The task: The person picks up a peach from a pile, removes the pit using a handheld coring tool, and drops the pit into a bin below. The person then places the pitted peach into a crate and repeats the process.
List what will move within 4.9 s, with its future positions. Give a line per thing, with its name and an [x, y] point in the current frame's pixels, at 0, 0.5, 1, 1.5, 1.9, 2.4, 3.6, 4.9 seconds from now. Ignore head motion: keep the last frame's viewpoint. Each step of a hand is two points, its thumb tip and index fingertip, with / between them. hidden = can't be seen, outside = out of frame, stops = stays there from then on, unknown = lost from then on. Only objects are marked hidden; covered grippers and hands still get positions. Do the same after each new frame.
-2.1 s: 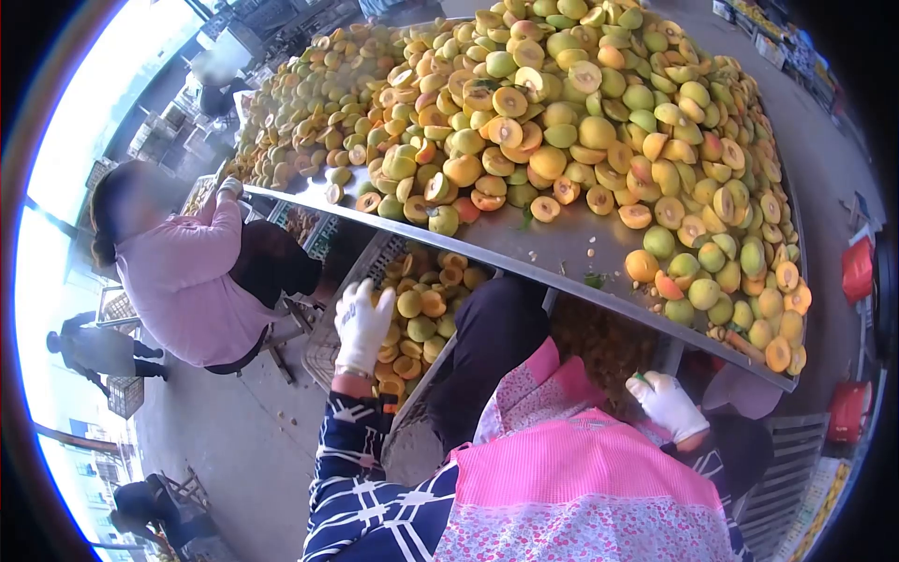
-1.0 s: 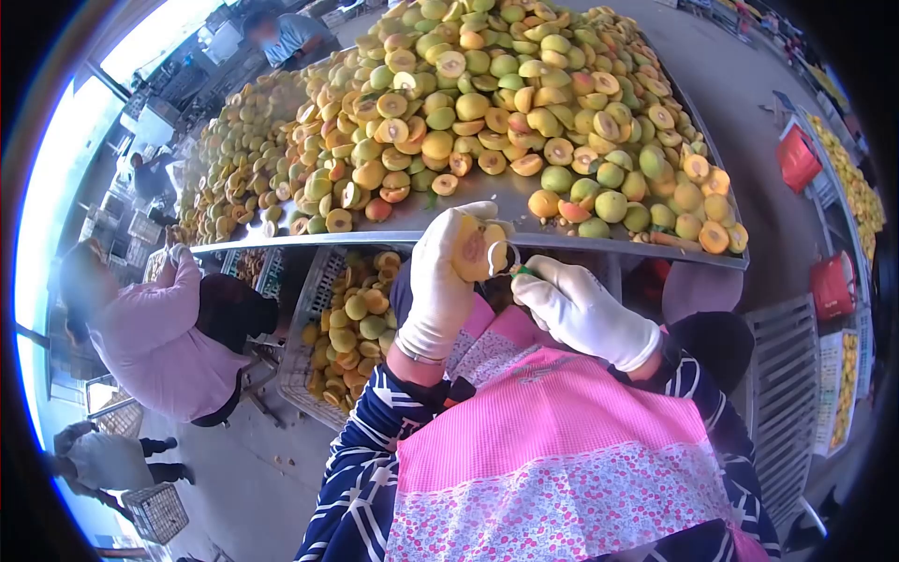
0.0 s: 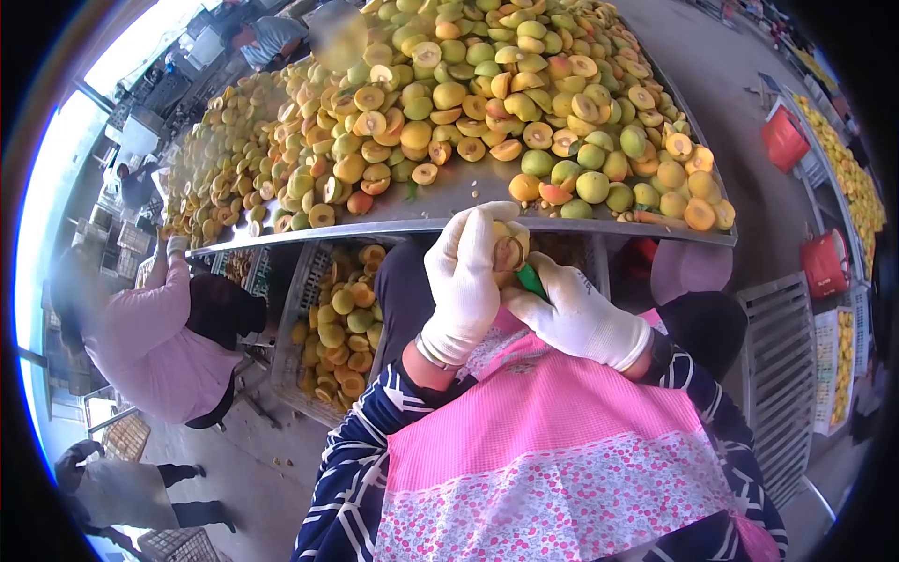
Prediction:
green-handled coring tool: [528, 278] [528, 288] [518, 289] [563, 271] [576, 295] [571, 288] [558, 222] [545, 274]
yellow-green peach half: [507, 249] [483, 240] [513, 253] [472, 230] hidden hidden hidden hidden
orange-fleshed peach half: [336, 190] [336, 190] [336, 190] [336, 190] [336, 190] [326, 171] [526, 236] [519, 255]
left hand: [480, 210]/[508, 207] [492, 219]/[511, 241] [508, 222]/[531, 227] [426, 190]/[483, 200] [306, 317]/[310, 323] [347, 174]/[329, 161] [489, 198]/[539, 205] [485, 201]/[538, 219]
right hand: [507, 299]/[513, 275] [512, 317]/[520, 321] [509, 329]/[517, 335] [565, 307]/[564, 320] [568, 308]/[580, 303] [560, 299]/[572, 295] [527, 247]/[538, 223] [529, 294]/[543, 269]

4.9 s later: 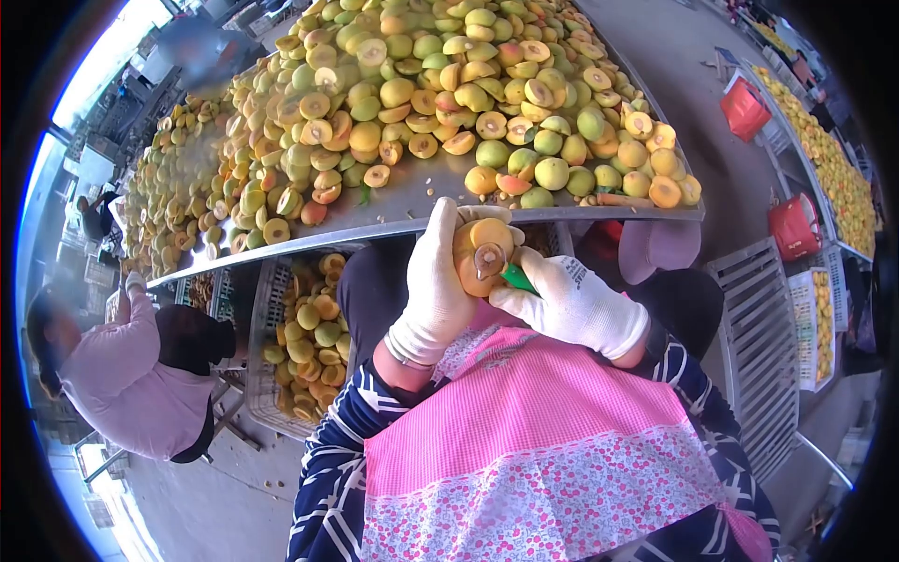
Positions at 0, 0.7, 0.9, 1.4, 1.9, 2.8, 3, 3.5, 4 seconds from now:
green-handled coring tool: [511, 274] [519, 267] [491, 251] [484, 252] [501, 262] [527, 294] [526, 293] [534, 291] [521, 280]
orange-fleshed peach half: [482, 254] [489, 249] [468, 222] [467, 222] [429, 221] [324, 417] [322, 406] [336, 366] hidden
left hand: [441, 204]/[498, 216] [494, 202]/[504, 199] [466, 198]/[475, 178] [466, 196]/[487, 185] [380, 185]/[444, 180] [326, 418]/[323, 409] [321, 408]/[310, 399] [328, 360]/[324, 366] [266, 238]/[253, 246]
right hand: [496, 297]/[508, 268] [508, 293]/[523, 287] [474, 272]/[487, 297] [480, 279]/[494, 307] [507, 285]/[512, 310] [521, 307]/[536, 300] [520, 308]/[533, 299] [526, 305]/[539, 299] [510, 288]/[525, 281]

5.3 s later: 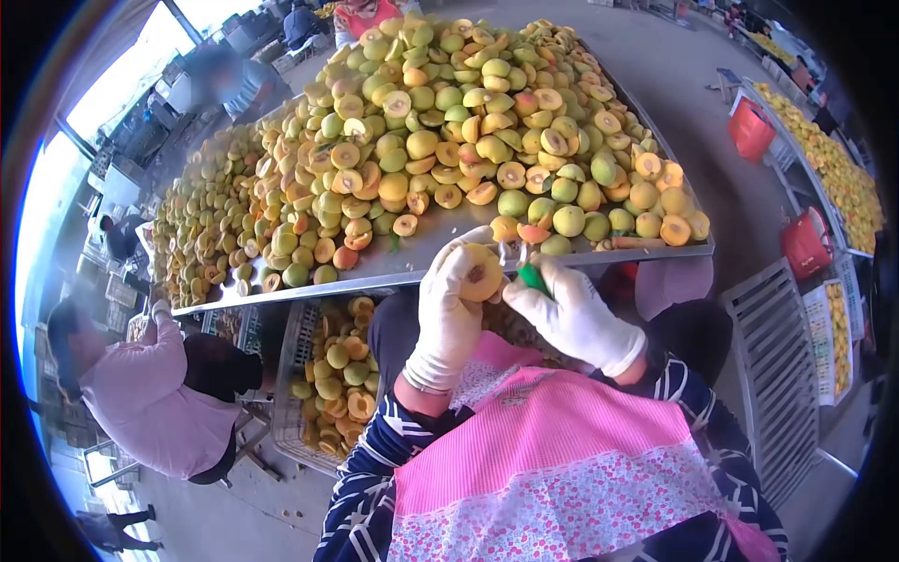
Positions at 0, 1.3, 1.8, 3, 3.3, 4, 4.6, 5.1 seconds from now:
green-handled coring tool: [528, 273] [508, 291] [510, 286] [550, 330] [559, 327] [500, 298] [515, 303] [546, 270]
yellow peach half: [478, 273] [501, 271] [507, 268] hidden hidden hidden hidden hidden
green-skinned peach half: [324, 277] [324, 277] [324, 277] [324, 277] [320, 271] [436, 275] [480, 283] [504, 283]
peach pit: [476, 274] hidden hidden [536, 329] [545, 322] hidden hidden hidden
peach pit: hidden hidden hidden hidden hidden [435, 276] [475, 281] [509, 285]
left hand: [451, 249]/[481, 232] [476, 229]/[519, 251] [478, 218]/[528, 244] [297, 308]/[293, 315] [335, 273]/[317, 270] [399, 257]/[444, 229] [447, 260]/[485, 240] [494, 310]/[504, 242]
right hand: [512, 294]/[519, 282] [496, 298]/[514, 331] [504, 294]/[527, 333] [548, 338]/[561, 333] [554, 332]/[567, 329] [497, 318]/[497, 317] [512, 318]/[508, 318] [524, 289]/[521, 276]

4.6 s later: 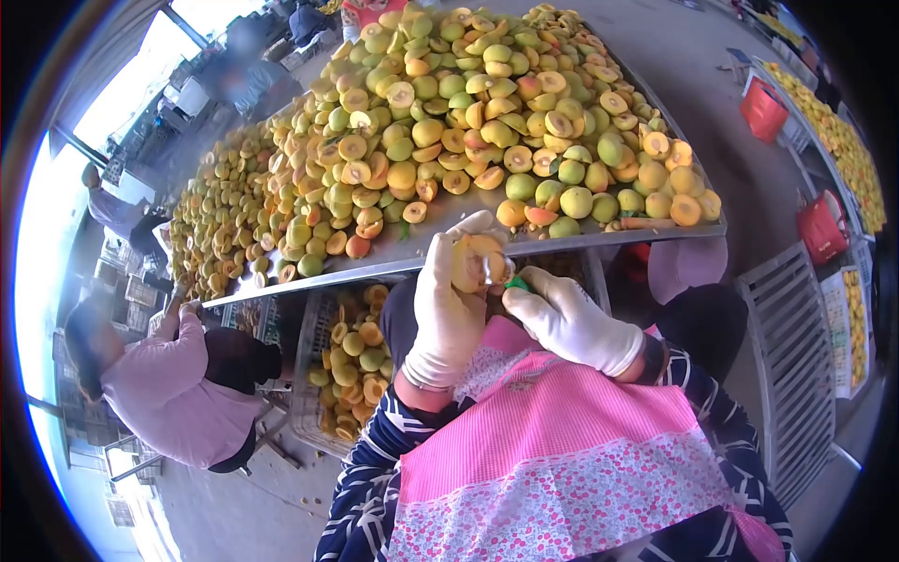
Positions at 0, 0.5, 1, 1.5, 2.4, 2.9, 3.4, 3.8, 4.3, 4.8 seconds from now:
green-handled coring tool: [513, 282] [544, 249] [535, 258] [517, 278] [512, 299] [525, 293] [526, 297] [556, 300] [554, 303] [476, 275]
green-skinned peach half: [476, 263] [501, 263] [510, 265] [481, 255] [493, 269] [508, 263] [521, 261] [372, 297] hidden hidden
red-blushed peach half: [357, 246] [357, 246] [357, 246] [357, 246] [357, 246] [357, 246] [357, 246] [357, 246] [358, 243] [409, 257]
peach pit: [473, 261] [507, 265] hidden hidden [489, 275] [513, 284] [529, 290] [538, 294] hidden hidden
left hand: [442, 241]/[481, 221] [489, 289]/[501, 223] [503, 253]/[519, 227] [447, 230]/[482, 213] [470, 228]/[509, 240] [498, 220]/[528, 245] [526, 227]/[544, 256] [347, 272]/[379, 272] [368, 247]/[354, 234] [373, 246]/[413, 223]
right hand: [509, 297]/[507, 298] [522, 269]/[520, 256] [519, 273]/[530, 258] [506, 302]/[505, 266] [511, 329]/[510, 321] [526, 318]/[527, 314] [523, 336]/[520, 334] [557, 318]/[567, 312] [548, 311]/[560, 304] [470, 299]/[479, 287]

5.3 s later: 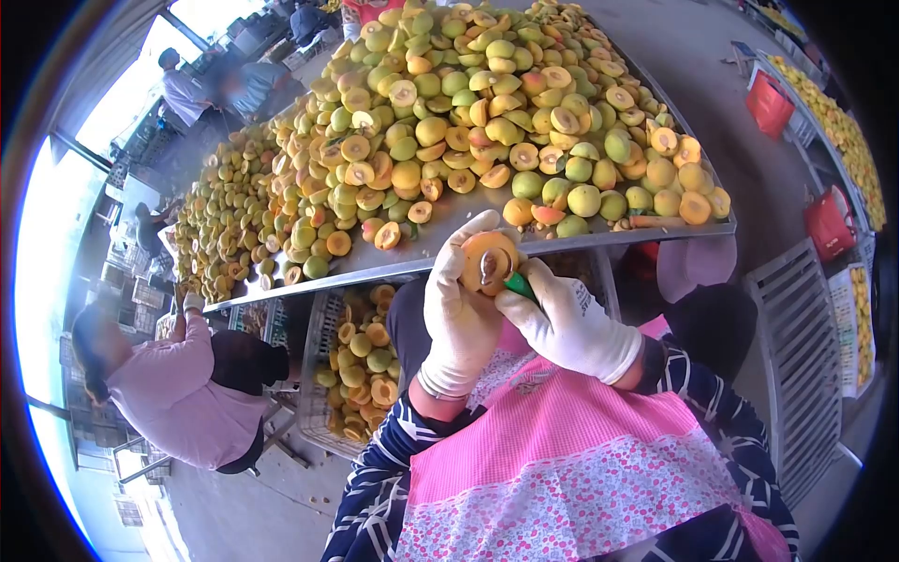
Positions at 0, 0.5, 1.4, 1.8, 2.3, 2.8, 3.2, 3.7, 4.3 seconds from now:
green-handled coring tool: [514, 282] [513, 282] [517, 282] [521, 286] [514, 288] [562, 302] [560, 313] [525, 280] [494, 295]
red-blushed peach half: [487, 263] [497, 257] [508, 255] [510, 256] [509, 259] [350, 303] hidden hidden hidden
yellow-orange peach half: [339, 243] [339, 243] [339, 243] [339, 243] [339, 243] [339, 243] [339, 243] [362, 234] [475, 276]
left hand: [448, 248]/[489, 223] [465, 225]/[499, 227] [492, 218]/[531, 236] [490, 218]/[538, 240] [510, 226]/[533, 259] [332, 289]/[363, 284] [325, 256]/[311, 252] [356, 226]/[356, 220] [424, 241]/[482, 243]
right hand: [505, 300]/[508, 272] [503, 303]/[501, 281] [507, 295]/[524, 326] [517, 302]/[540, 333] [508, 304]/[534, 333] [556, 312]/[574, 309] [551, 320]/[570, 322] [518, 295]/[531, 293] [487, 314]/[488, 304]

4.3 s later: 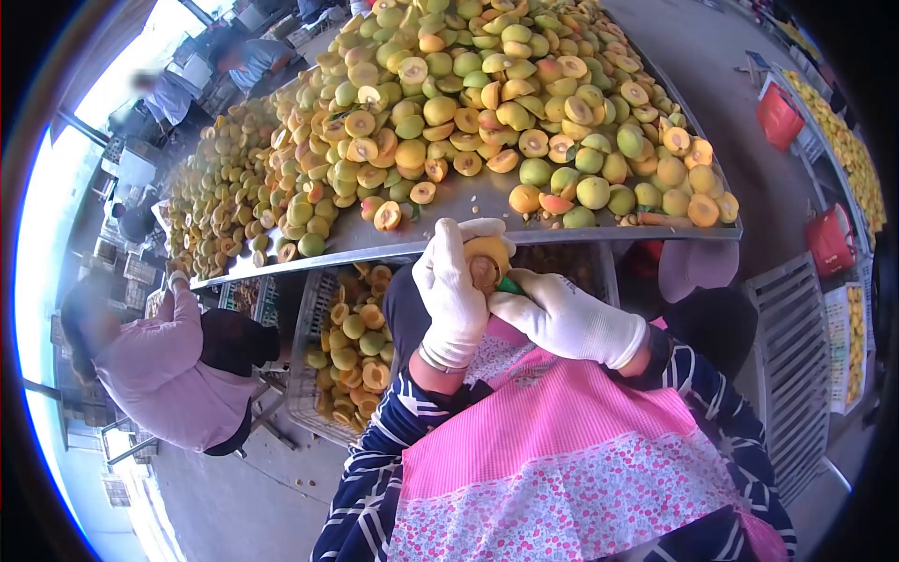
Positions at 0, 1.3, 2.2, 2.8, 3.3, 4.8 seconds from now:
green-handled coring tool: [504, 284] [548, 294] [527, 261] [551, 302] [583, 290] [596, 235]
red-blushed peach half: [388, 215] [387, 215] [507, 239] [527, 249] hidden hidden
yellow-green peach half: hidden hidden hidden [411, 226] [411, 226] [553, 244]
left hand: [435, 222]/[495, 228] [380, 216]/[361, 217] [479, 203]/[509, 204] [520, 214]/[547, 209] [336, 259]/[325, 251] [581, 251]/[563, 231]
right hand: [497, 304]/[496, 292] [543, 304]/[559, 307] [518, 283]/[525, 274] [543, 288]/[567, 340] [575, 296]/[588, 298] [588, 260]/[599, 223]

